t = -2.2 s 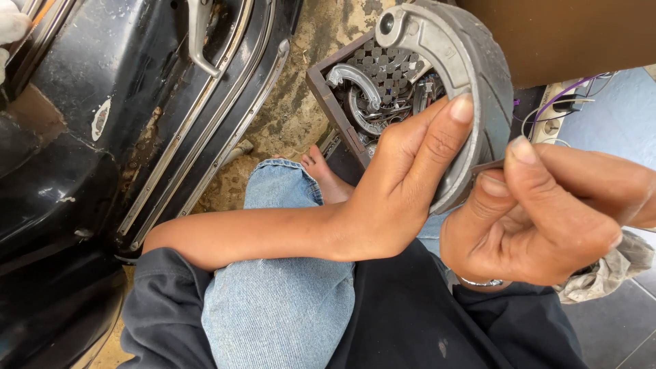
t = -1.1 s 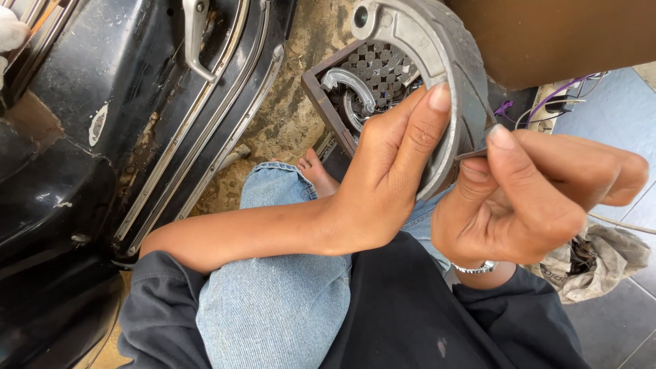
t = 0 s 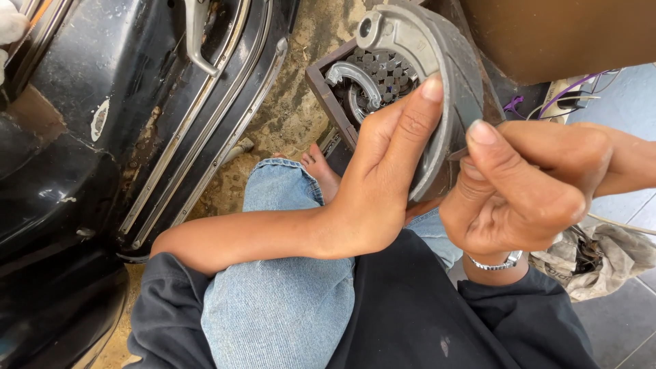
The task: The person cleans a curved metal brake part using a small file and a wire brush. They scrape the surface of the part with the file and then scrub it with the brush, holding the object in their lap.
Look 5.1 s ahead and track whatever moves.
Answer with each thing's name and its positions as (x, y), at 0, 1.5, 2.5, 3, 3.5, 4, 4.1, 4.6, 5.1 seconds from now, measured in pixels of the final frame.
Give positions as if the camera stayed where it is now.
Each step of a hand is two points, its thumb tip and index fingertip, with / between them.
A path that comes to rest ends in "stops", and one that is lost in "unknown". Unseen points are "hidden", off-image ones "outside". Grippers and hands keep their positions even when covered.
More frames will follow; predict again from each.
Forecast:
curved gray brake shoe with grooved lining: (455, 77) (460, 82) (467, 85) (524, 157) (530, 166) (532, 168) (529, 164) (520, 136) (507, 124)
small flat metal file blade: (460, 154) (463, 157) (464, 152) (529, 207) (537, 225) (535, 227) (528, 220) (493, 194) (490, 186)
left hand: (429, 98)/(459, 142) (434, 95)/(458, 139) (443, 100)/(461, 152) (493, 150)/(482, 211) (501, 160)/(496, 218) (506, 162)/(496, 220) (503, 159)/(497, 215) (498, 137)/(478, 200) (486, 126)/(470, 182)
right hand: (492, 141)/(485, 135) (486, 140)/(476, 150) (481, 137)/(478, 137) (536, 203)/(554, 197) (548, 216)/(565, 212) (542, 221)/(559, 215) (530, 219)/(547, 210) (507, 184)/(515, 189) (506, 176)/(516, 177)

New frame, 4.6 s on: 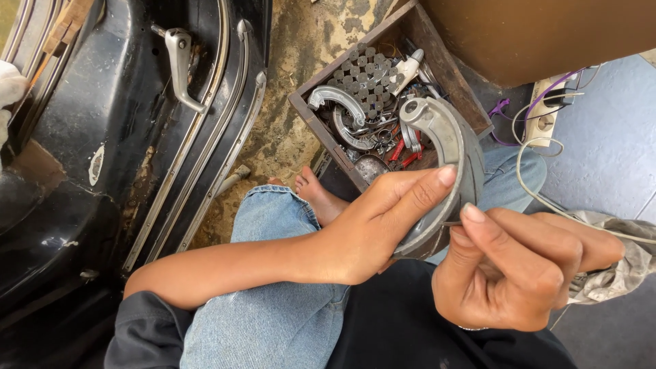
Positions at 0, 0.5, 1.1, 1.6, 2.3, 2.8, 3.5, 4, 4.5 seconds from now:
curved gray brake shoe with grooved lining: (466, 169) (454, 156) (427, 139) (421, 136) (419, 137) (419, 129) (405, 129) (419, 135) (412, 129)
small flat metal file blade: (454, 223) (450, 215) (427, 181) (423, 179) (418, 179) (420, 186) (413, 194) (420, 183) (413, 179)
left hand: (443, 173)/(435, 233) (431, 161)/(427, 214) (407, 143)/(428, 189) (401, 141)/(427, 183) (398, 142)/(425, 182) (394, 141)/(420, 180) (380, 133)/(410, 172) (396, 140)/(418, 181) (387, 136)/(414, 173)
right hand: (468, 211)/(474, 219) (465, 204)/(473, 206) (437, 176)/(439, 172) (436, 171)/(434, 167) (427, 161)/(429, 169) (429, 180)/(432, 176) (426, 181)/(423, 186) (433, 178)/(434, 172) (422, 165)/(423, 178)

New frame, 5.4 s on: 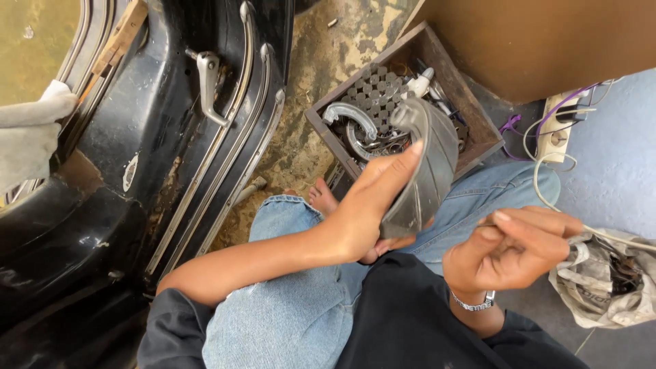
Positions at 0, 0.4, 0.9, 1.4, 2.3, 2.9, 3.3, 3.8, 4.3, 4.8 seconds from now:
curved gray brake shoe with grooved lining: (434, 169) (458, 179) (463, 185) (464, 187) (424, 177) (422, 178) (430, 175) (424, 196) (437, 212) (446, 220)
small flat metal file blade: (486, 222) (494, 188) hidden hidden hidden hidden hidden hidden hidden hidden
red-handled wire brush: hidden hidden hidden hidden hidden hidden (471, 96) (486, 170) (481, 126) (477, 92)
left hand: (412, 149)/(428, 203) (437, 164)/(437, 227) (439, 171)/(434, 228) (443, 166)/(447, 226) (420, 149)/(431, 199) (416, 154)/(430, 203) (423, 150)/(440, 201) (429, 170)/(417, 212) (433, 190)/(421, 236) (438, 199)/(422, 245)
right hand: (493, 224)/(501, 214) (483, 180)/(486, 176) (444, 190)/(459, 180) (432, 159)/(439, 148) (443, 138)/(452, 127) (423, 137)/(425, 143) (463, 101)/(465, 95) (435, 190)/(454, 184) unknown

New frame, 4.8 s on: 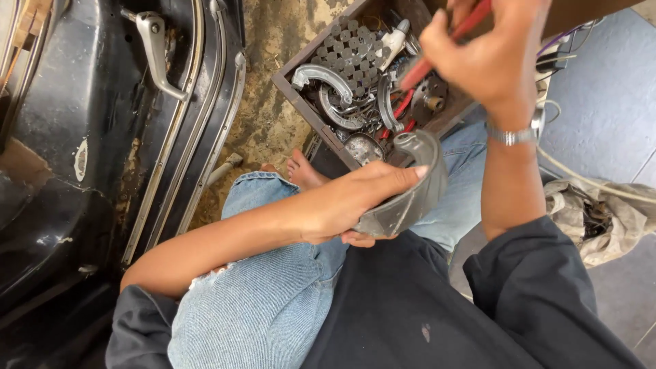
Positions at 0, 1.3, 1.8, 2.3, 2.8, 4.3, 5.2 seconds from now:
curved gray brake shoe with grooved lining: (422, 193) (419, 184) (424, 190) (430, 200) (428, 202) (401, 173) (413, 189)
red-handled wire brush: (451, 39) hidden (430, 160) (442, 170) (447, 169) (456, 128) (487, 129)
left hand: (412, 170)/(398, 222) (412, 157)/(433, 210) (413, 168)/(410, 229) (417, 181)/(426, 238) (415, 182)/(427, 238) (401, 161)/(394, 210) (405, 167)/(392, 224)
right hand: (441, 24)/(461, 23) (392, 122)/(402, 106) (403, 156)/(421, 125) (414, 165)/(432, 135) (420, 161)/(438, 132) (398, 143)/(414, 145) (462, 93)/(516, 71)

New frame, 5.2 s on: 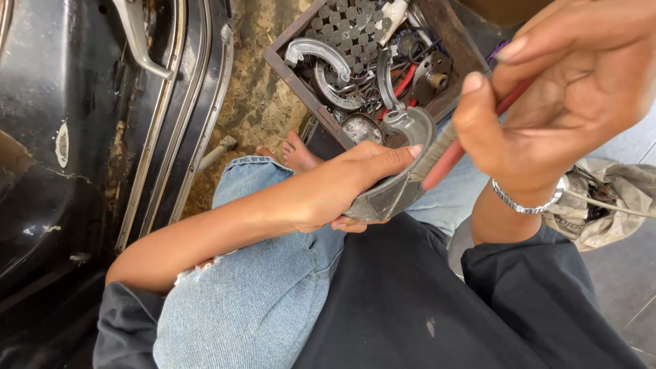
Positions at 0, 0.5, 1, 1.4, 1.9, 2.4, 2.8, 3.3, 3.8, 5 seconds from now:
curved gray brake shoe with grooved lining: (416, 174) (416, 161) (423, 170) (419, 153) (429, 175) (428, 178) (429, 181) (426, 172) (425, 172) (394, 170)
red-handled wire brush: (502, 108) (472, 135) (500, 121) (462, 117) (492, 121) (486, 126) (490, 130) (510, 70) (413, 77) (428, 100)
left hand: (408, 150)/(392, 212) (405, 140)/(404, 201) (408, 147)/(406, 207) (409, 139)/(398, 210) (413, 154)/(400, 217) (412, 156)/(385, 224) (412, 159)/(385, 228) (410, 154)/(384, 213) (409, 152)/(384, 214) (400, 147)/(384, 174)
right hand: (475, 66)/(541, 38) (408, 182)/(416, 193) (492, 95)/(531, 77) (401, 154)/(408, 170) (488, 121)/(538, 97) (491, 128)/(529, 105) (489, 130)/(530, 108) (531, 22)/(539, 51) (411, 71)/(417, 50) (375, 97)/(383, 87)

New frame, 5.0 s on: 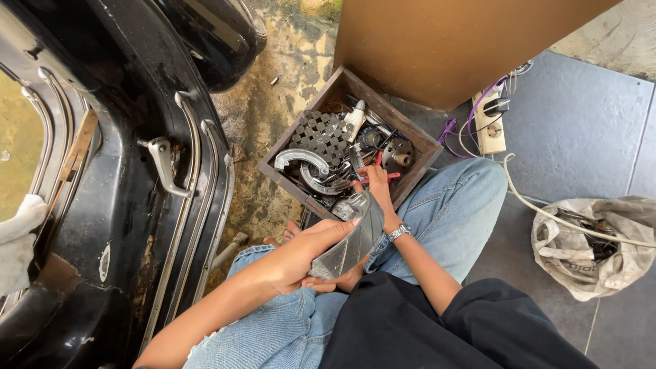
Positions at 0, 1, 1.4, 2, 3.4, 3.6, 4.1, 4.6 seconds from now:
curved gray brake shoe with grooved lining: (357, 236) (353, 234) (354, 232) (346, 227) (337, 197) (326, 184) (274, 188) (270, 186)
small flat metal file blade: hidden hidden hidden hidden hidden (410, 151) (380, 180) (343, 217)
red-handled wire brush: (373, 179) (371, 179) (369, 176) (359, 166) hidden hidden hidden hidden
left hand: (356, 217)/(351, 241) (352, 214)/(345, 235) (353, 213)/(347, 234) (346, 206)/(344, 231) (324, 194)/(358, 217) (309, 194)/(347, 200) (250, 204)/(300, 217) (283, 239)/(305, 200)
right hand: (354, 182)/(358, 173) (350, 183)/(355, 175) (352, 180)/(354, 171) (397, 153)/(395, 143) (389, 159)/(397, 152) (396, 152)/(402, 144) (378, 197)/(397, 171) (350, 224)/(348, 209)

